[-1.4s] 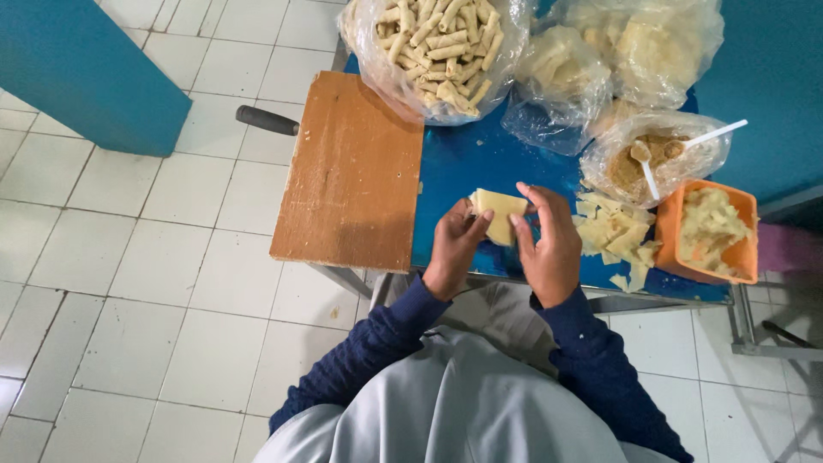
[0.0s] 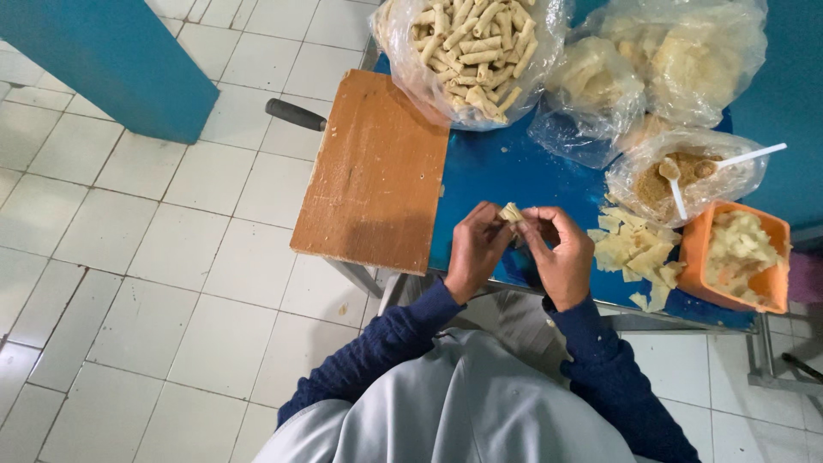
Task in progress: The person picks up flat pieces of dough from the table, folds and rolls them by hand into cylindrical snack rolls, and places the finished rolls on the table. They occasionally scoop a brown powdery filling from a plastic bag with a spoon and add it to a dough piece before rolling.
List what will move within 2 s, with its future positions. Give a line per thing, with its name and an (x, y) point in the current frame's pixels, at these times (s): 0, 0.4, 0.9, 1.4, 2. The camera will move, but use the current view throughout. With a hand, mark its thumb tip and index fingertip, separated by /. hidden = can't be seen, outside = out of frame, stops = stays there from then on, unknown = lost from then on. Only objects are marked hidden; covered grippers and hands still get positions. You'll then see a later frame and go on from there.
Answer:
stack of pale yellow dough sheets: (512, 221) (513, 223) (513, 226) (510, 221) (496, 209)
left hand: (513, 225)/(503, 226) (514, 223)/(504, 220) (515, 227)/(504, 228) (511, 229)/(504, 228) (484, 209)/(492, 200)
right hand: (524, 222)/(528, 215) (527, 217)/(526, 212) (530, 220)/(528, 220) (524, 222)/(526, 219) (602, 184)/(601, 182)

